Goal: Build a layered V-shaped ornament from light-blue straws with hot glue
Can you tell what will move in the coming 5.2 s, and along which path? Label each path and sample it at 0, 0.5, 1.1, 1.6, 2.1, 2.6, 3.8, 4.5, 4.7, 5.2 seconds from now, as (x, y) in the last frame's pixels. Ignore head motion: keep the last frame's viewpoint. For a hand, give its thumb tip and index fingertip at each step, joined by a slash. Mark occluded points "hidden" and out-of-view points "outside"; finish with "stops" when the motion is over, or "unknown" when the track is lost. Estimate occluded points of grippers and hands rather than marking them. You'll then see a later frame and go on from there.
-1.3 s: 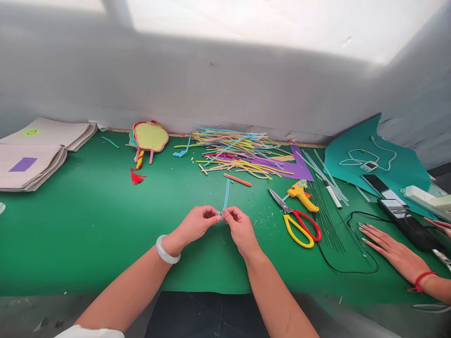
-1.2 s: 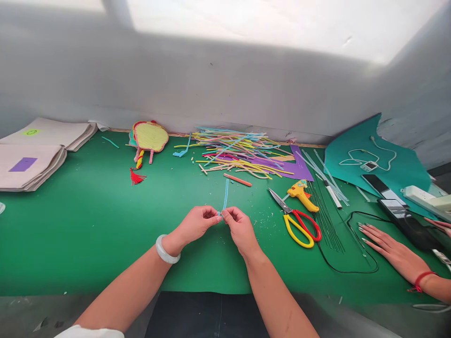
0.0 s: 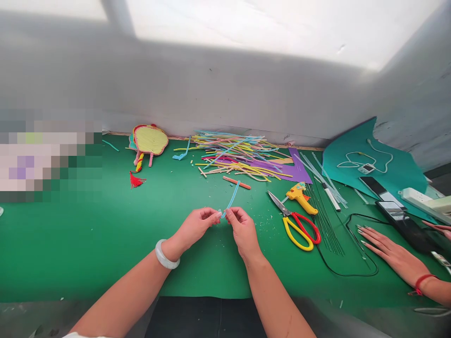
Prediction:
red and yellow scissors: (292, 218) (292, 218) (289, 218) (288, 221) (281, 243) (264, 249) (257, 247) (256, 248) (256, 246) (263, 221)
left hand: (223, 214)/(221, 221) (225, 218)/(220, 223) (223, 216)/(218, 220) (222, 215)/(218, 221) (223, 217)/(218, 222) (221, 215)/(217, 220) (224, 224)/(218, 229) (224, 225)/(218, 229) (226, 224)/(218, 229) (224, 217)/(216, 224)
right hand: (227, 209)/(225, 214) (223, 211)/(223, 216) (280, 222)/(277, 214) (294, 234)/(294, 218) (271, 244)/(272, 238) (254, 250)/(254, 243) (244, 250)/(250, 250) (244, 253)/(248, 250) (243, 249)/(250, 250) (260, 227)/(262, 215)

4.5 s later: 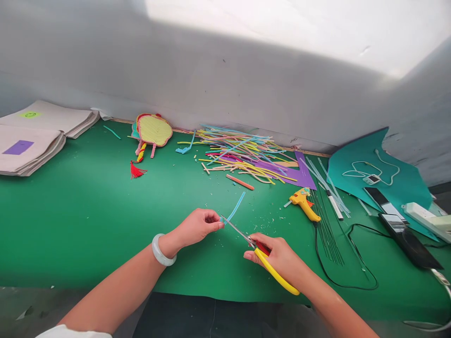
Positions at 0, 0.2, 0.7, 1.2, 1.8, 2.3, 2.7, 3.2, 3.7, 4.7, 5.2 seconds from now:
long light-blue straw: (237, 206) (240, 195) stops
red and yellow scissors: (259, 252) (258, 250) (265, 224) (266, 223) (269, 224) stops
yellow hot glue gun: (302, 199) (302, 199) (302, 199) (302, 199) (302, 199) (302, 199) (302, 199) (302, 199) (332, 211) (260, 240) (258, 239)
left hand: (226, 224)/(219, 228) (228, 224)/(219, 229) (226, 217)/(217, 223) (226, 216)/(217, 222) (225, 213)/(221, 219) (223, 213)/(218, 218) stops
right hand: (244, 255)/(249, 252) (244, 251)/(250, 252) (261, 229)/(263, 218) (262, 215)/(258, 215) (225, 214)/(225, 219) (229, 211)/(226, 217) (302, 206)/(316, 198) (298, 202)/(308, 199) (315, 215)/(322, 212) (257, 242)/(241, 251) (256, 241)/(240, 254)

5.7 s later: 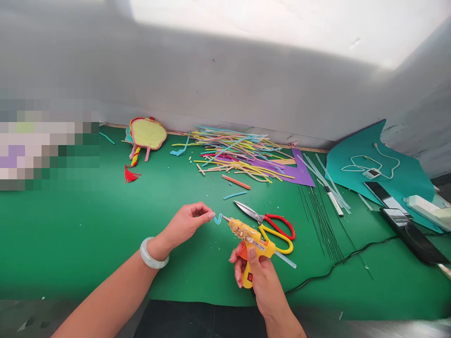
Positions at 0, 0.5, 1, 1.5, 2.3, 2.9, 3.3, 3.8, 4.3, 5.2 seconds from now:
yellow hot glue gun: (252, 241) (251, 242) (250, 243) (250, 244) (249, 245) (251, 243) (250, 243) (249, 246) (246, 246) (240, 251)
right hand: (249, 244)/(236, 256) (248, 244)/(235, 258) (247, 244)/(235, 263) (247, 245)/(235, 263) (246, 247)/(235, 263) (247, 245)/(237, 259) (247, 246)/(237, 263) (246, 248)/(237, 266) (241, 251)/(234, 268) (231, 256)/(231, 270)

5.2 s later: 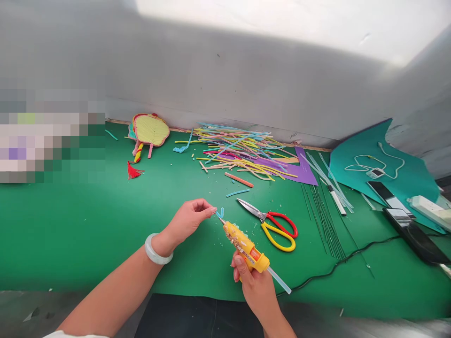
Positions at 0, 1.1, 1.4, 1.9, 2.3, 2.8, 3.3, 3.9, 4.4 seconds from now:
yellow hot glue gun: (245, 247) (241, 248) (241, 249) (241, 248) (243, 250) (244, 250) (251, 248) (256, 235) (282, 200)
right hand: (235, 252)/(235, 266) (228, 254)/(231, 261) (228, 254)/(232, 261) (229, 254)/(233, 261) (230, 256)/(234, 263) (233, 256)/(235, 264) (239, 252)/(236, 251) (260, 247)/(259, 228) (282, 207)/(286, 199)

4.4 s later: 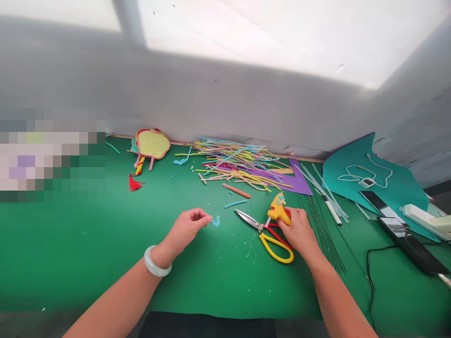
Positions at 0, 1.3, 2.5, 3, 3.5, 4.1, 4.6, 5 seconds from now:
long light-blue straw: (235, 204) (237, 204) (235, 222) (234, 218) (236, 215) stops
left hand: (215, 217)/(208, 224) (215, 216)/(208, 222) (214, 212)/(210, 218) (215, 214)/(216, 218) (216, 216)/(217, 221) (216, 216)/(216, 223) stops
right hand: (279, 218)/(283, 210) (245, 204)/(240, 201) (232, 224)/(234, 228) (225, 219)/(228, 220) (229, 219)/(228, 217) (227, 222)/(227, 219) stops

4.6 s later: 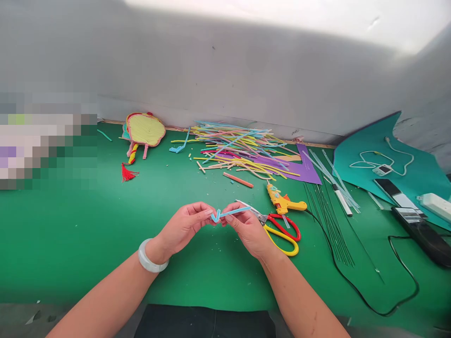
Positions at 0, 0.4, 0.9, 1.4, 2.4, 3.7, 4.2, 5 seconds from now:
long light-blue straw: (233, 212) (232, 211) (228, 215) (223, 213) (223, 208) (222, 206) (222, 206) (226, 204)
left hand: (214, 211)/(215, 217) (215, 212)/(215, 218) (215, 214)/(214, 221) (215, 212)/(214, 218) (210, 209)/(210, 211) (214, 209)/(211, 213) (214, 210)/(212, 214) (218, 215)/(217, 202)
right hand: (226, 215)/(225, 215) (227, 215)/(227, 215) (221, 221)/(222, 226) (221, 220)/(223, 222) (220, 217)/(222, 219) (221, 215)/(222, 219) (221, 215)/(223, 219) (226, 212)/(225, 216)

